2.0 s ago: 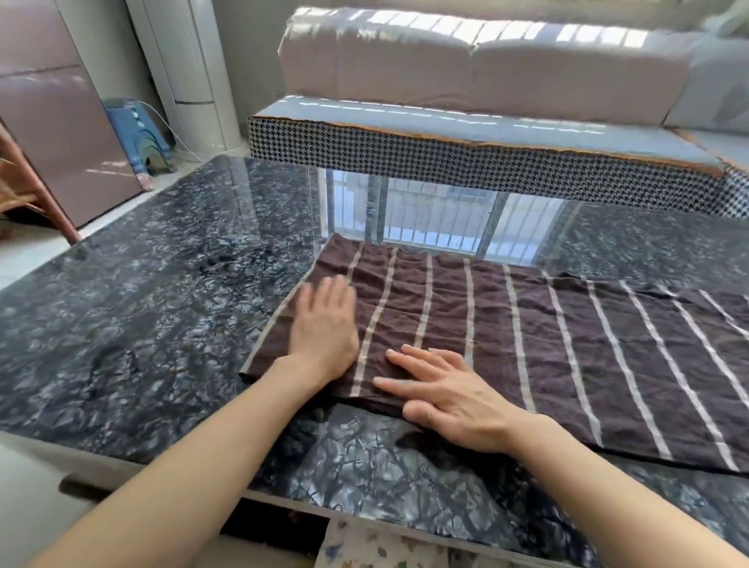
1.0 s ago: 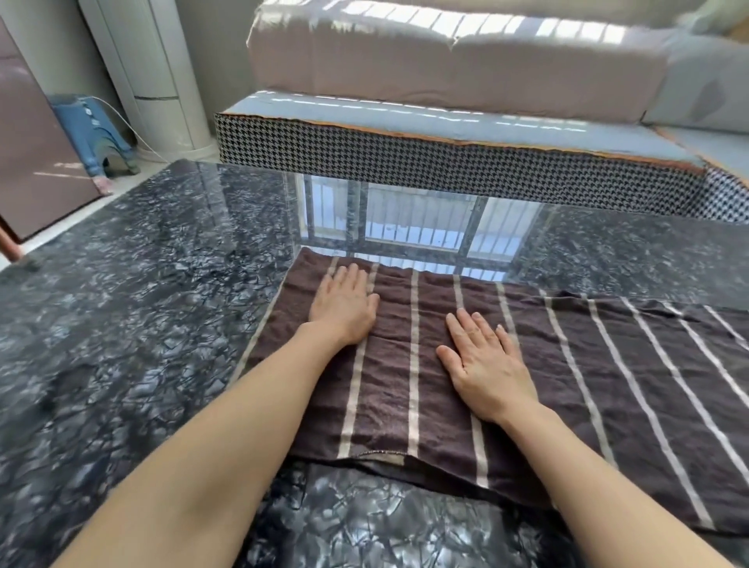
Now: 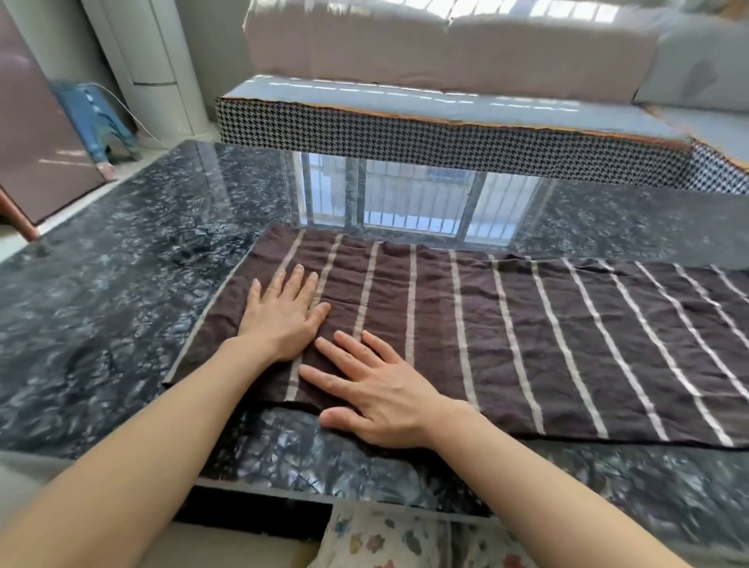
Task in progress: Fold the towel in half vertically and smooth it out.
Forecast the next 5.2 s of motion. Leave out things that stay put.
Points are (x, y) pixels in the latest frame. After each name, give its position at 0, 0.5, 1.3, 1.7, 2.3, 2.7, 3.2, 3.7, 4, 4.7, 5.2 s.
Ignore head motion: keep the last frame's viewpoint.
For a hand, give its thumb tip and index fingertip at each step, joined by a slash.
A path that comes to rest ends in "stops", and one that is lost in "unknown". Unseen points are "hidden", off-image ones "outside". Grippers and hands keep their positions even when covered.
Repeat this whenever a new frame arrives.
brown towel with white stripes: (445, 328) (445, 328) (445, 328) (445, 328) (413, 333) (491, 343) (509, 344) (520, 345) (533, 353) (608, 343) (611, 347)
left hand: (323, 301)/(312, 270) (398, 274)/(400, 265) (286, 264)/(273, 246) (208, 280)/(181, 277) (221, 276)/(248, 255) (385, 287)/(395, 268) (401, 273)/(389, 260) (388, 218)/(383, 207) (465, 161)/(472, 161) (675, 118)/(686, 118) outside/(737, 164)
right hand: (320, 414)/(296, 361) (485, 285)/(469, 279) (460, 284)/(458, 255) (264, 397)/(254, 374) (245, 425)/(217, 388) (397, 295)/(395, 315) (405, 343)/(370, 319) (416, 305)/(394, 251) (516, 237)/(492, 171) outside outside

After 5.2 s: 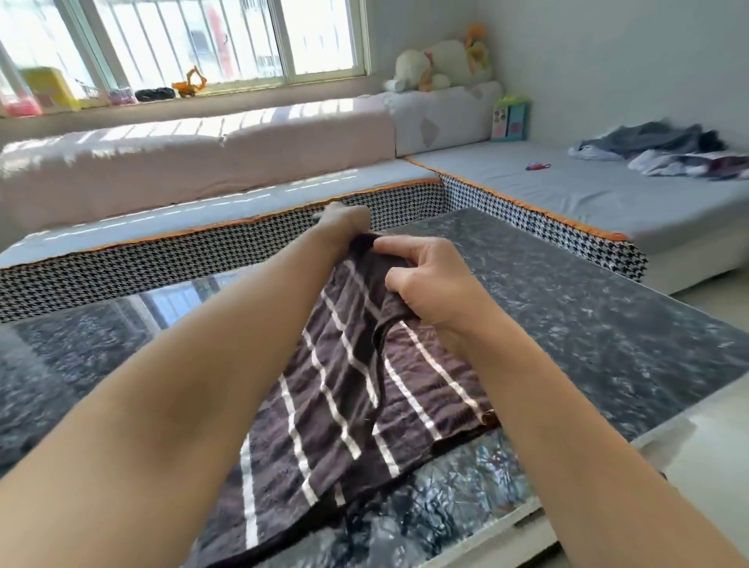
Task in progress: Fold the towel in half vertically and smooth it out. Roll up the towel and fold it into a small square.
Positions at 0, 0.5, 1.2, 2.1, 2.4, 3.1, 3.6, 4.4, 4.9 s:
brown towel with white stripes: (345, 398) (402, 391) (346, 385) (279, 415) (236, 439) (200, 399) (275, 433) (233, 404) (277, 420)
left hand: (369, 227)/(353, 226) (425, 270)/(426, 270) (437, 320)/(433, 283) (205, 465)/(198, 418) (171, 470)/(164, 425) (323, 327)/(321, 330) (309, 264)/(308, 266) (380, 329)/(364, 300) (240, 424)/(241, 385)
right hand: (389, 278)/(355, 240) (484, 326)/(460, 295) (499, 368)/(481, 344) (402, 406)/(404, 377) (361, 438)/(371, 405) (315, 411)/(300, 394) (272, 359)/(239, 321) (412, 437)/(398, 399) (281, 413)/(288, 383)

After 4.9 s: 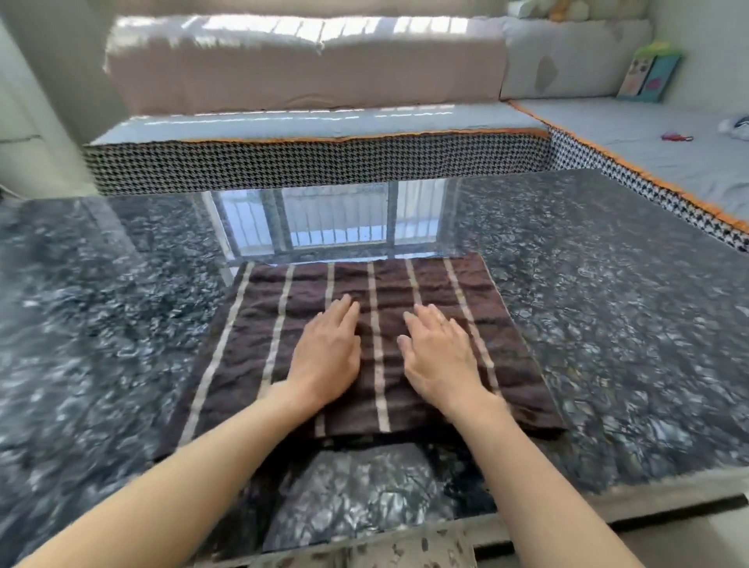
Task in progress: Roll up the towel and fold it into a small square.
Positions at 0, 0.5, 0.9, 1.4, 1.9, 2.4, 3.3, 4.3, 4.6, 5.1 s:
brown towel with white stripes: (374, 340) (374, 340) (356, 340) (362, 336) (342, 337) (345, 342) (348, 323) (345, 338) stops
left hand: (358, 330)/(360, 294) (242, 364)/(224, 329) (273, 346)/(295, 307) (344, 406)/(338, 380) (305, 357)/(285, 321) (252, 248)/(256, 239) (250, 204)/(239, 200) (305, 280)/(290, 258) (270, 289)/(256, 269) (299, 370)/(304, 323)
right hand: (403, 330)/(407, 303) (349, 350)/(355, 315) (377, 311)/(410, 300) (352, 300)/(337, 277) (325, 299)/(339, 275) (402, 253)/(413, 245) (419, 210)/(416, 205) (346, 274)/(361, 253) (400, 280)/(421, 260) (391, 343)/(407, 312)

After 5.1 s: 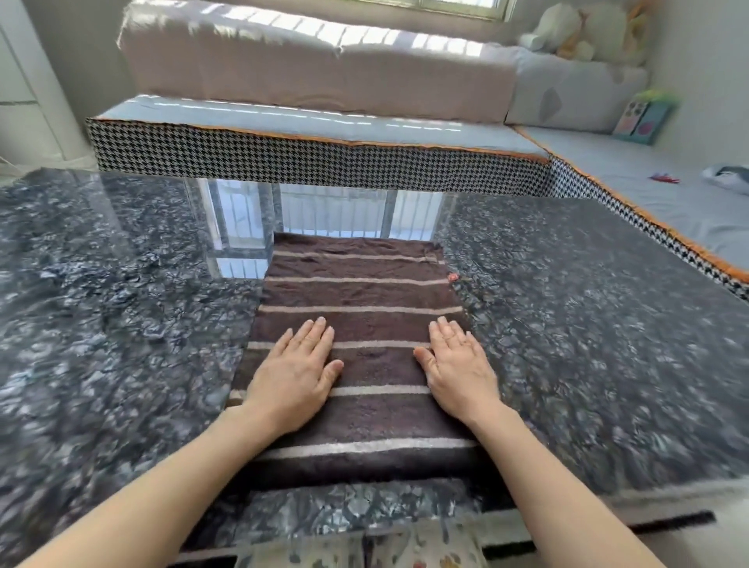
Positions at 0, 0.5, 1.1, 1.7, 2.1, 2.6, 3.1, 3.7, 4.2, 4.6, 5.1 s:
brown towel with white stripes: (360, 337) (360, 332) (361, 328) (365, 338) (374, 318) (361, 316) (356, 324) (357, 310) (361, 326) stops
left hand: (339, 363)/(334, 319) (328, 473)/(358, 436) (300, 438)/(318, 420) (234, 412)/(251, 402) (227, 258)/(235, 264) (273, 239)/(282, 252) (278, 251)/(272, 265) (255, 288)/(243, 297) (242, 340)/(239, 298) (267, 276)/(257, 288) (260, 299)/(267, 269)
right hand: (418, 345)/(432, 317) (365, 474)/(373, 441) (396, 437)/(377, 395) (505, 400)/(503, 394) (522, 281)/(514, 288) (450, 247)/(449, 259) (436, 261)/(445, 271) (450, 305)/(460, 326) (465, 330)/(477, 336) (449, 292)/(464, 284) (448, 303)/(438, 280)

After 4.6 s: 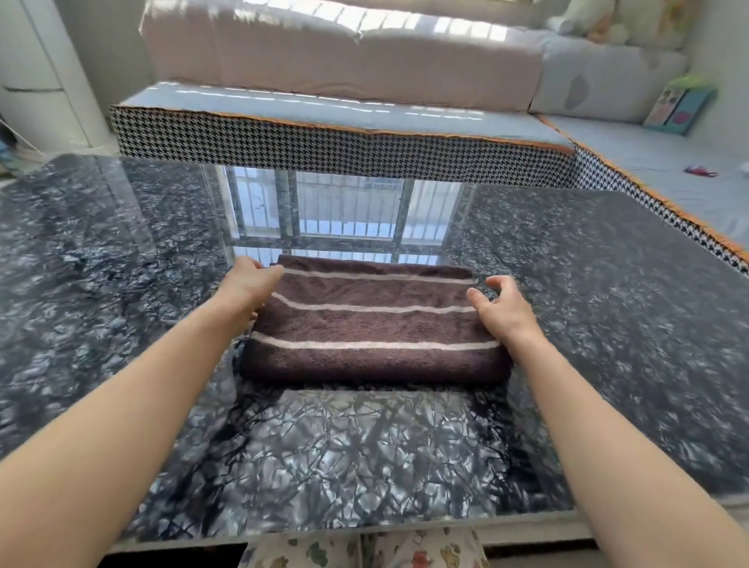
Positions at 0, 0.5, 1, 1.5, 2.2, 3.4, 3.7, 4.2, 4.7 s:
brown towel with white stripes: (374, 320) (371, 321) (371, 321) (371, 321) (363, 374) (354, 346) (357, 349) (359, 351) (358, 307)
left hand: (282, 265)/(271, 277) (275, 288)/(282, 259) (366, 306)/(355, 275) (316, 296)/(283, 272) (384, 321)/(384, 282) (302, 331)/(308, 298) (258, 364)/(318, 346) (281, 385)/(335, 351) (306, 288)/(313, 306)
right hand: (467, 286)/(483, 279) (465, 298)/(455, 273) (374, 303)/(383, 274) (430, 304)/(447, 280) (357, 356)/(397, 367) (394, 324)/(400, 289) (426, 354)/(410, 352) (447, 367)/(409, 350) (439, 271)/(417, 319)

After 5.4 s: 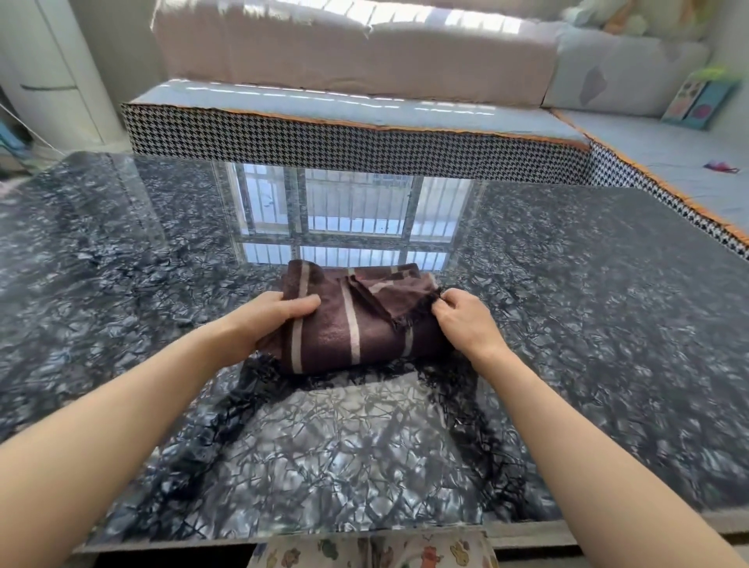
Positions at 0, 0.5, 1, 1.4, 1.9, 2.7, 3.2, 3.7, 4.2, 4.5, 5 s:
brown towel with white stripes: (357, 319) (355, 313) (359, 311) (360, 313) (359, 317) (368, 331) (368, 331) (369, 346) (360, 338) (360, 338) (240, 339)
left hand: (323, 302)/(326, 314) (301, 295)/(301, 314) (302, 299)/(321, 297) (319, 305)/(298, 290) (364, 312)/(342, 275) (378, 332)/(354, 285) (380, 325)/(358, 286) (327, 314)/(315, 318) (364, 306)/(360, 272) (337, 298)/(325, 269) (214, 308)/(197, 309)
right hand: (434, 295)/(436, 314) (424, 289)/(431, 295) (410, 306)/(390, 277) (416, 304)/(407, 271) (412, 310)/(410, 271) (358, 280)/(372, 254) (393, 296)/(403, 273) (428, 297)/(437, 272) (372, 317)/(386, 286) (363, 319)/(379, 287) (251, 314)/(273, 282)

